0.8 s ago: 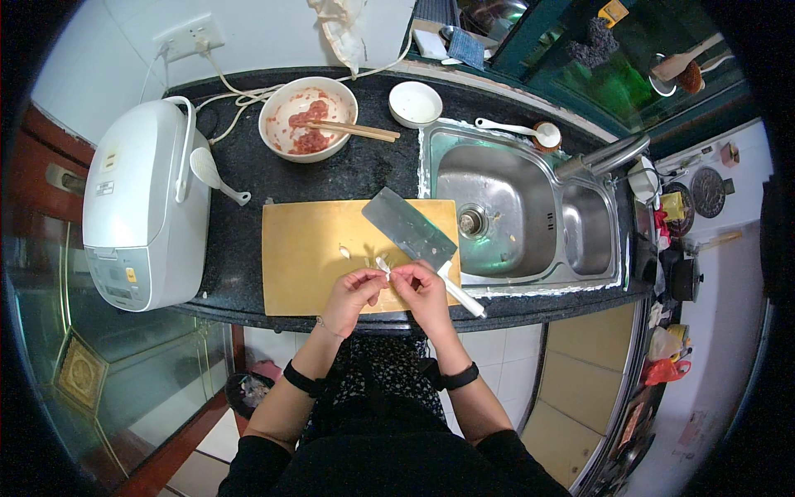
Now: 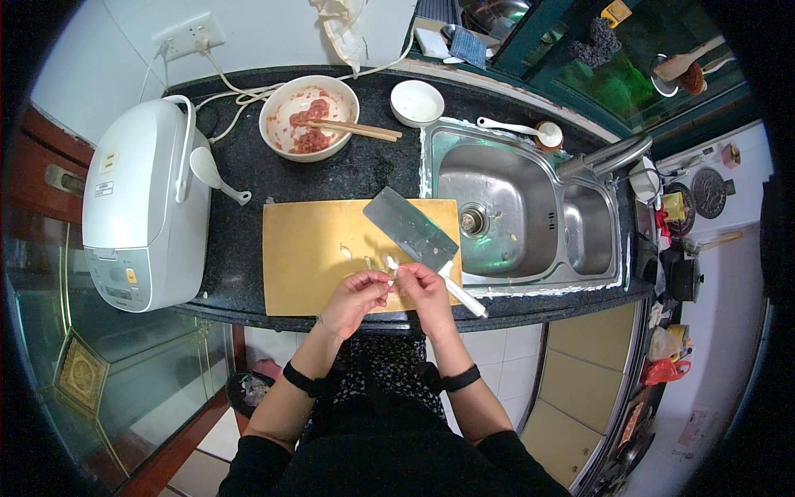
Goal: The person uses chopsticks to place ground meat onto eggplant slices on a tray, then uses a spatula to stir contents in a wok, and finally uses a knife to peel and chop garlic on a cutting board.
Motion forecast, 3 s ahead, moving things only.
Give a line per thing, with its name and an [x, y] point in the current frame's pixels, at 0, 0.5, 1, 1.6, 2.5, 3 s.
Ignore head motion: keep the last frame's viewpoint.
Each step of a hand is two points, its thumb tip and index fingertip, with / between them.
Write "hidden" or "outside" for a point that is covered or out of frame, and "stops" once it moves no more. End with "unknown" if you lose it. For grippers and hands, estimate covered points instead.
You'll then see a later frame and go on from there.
peeled garlic clove: [391, 281] [352, 276] stops
small garlic clove: [345, 252] [345, 252] [345, 252] [342, 251] [438, 280] hidden
left hand: [384, 285]/[388, 280] [333, 272]/[330, 272] [338, 261]/[336, 253] [340, 256]/[336, 254] [436, 284]/[432, 281] [450, 291]/[454, 295]
right hand: [400, 271]/[396, 272] [505, 267]/[519, 248] [374, 268]/[379, 262] [500, 260]/[497, 259] [440, 289]/[438, 280] [461, 299]/[456, 291]

